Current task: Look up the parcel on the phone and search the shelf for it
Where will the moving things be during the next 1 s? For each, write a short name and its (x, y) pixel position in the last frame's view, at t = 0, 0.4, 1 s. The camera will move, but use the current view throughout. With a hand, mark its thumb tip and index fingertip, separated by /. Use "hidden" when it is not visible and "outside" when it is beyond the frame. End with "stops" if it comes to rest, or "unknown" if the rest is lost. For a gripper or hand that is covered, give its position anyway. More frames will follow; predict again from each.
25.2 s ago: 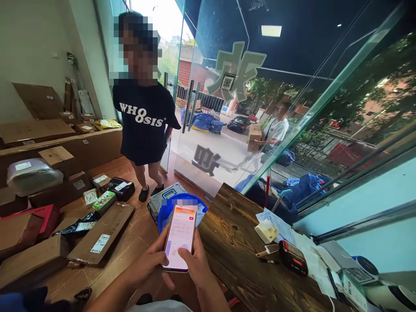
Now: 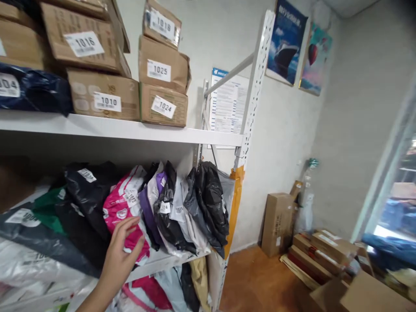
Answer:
pink and white mailer bag: (125, 211) (125, 211) (126, 193)
purple mailer bag: (150, 208) (158, 191) hidden
black plastic mailer bag: (169, 215) (169, 215) (157, 228)
left hand: (139, 235)/(137, 221) (165, 207)/(162, 205) (151, 203)/(144, 213)

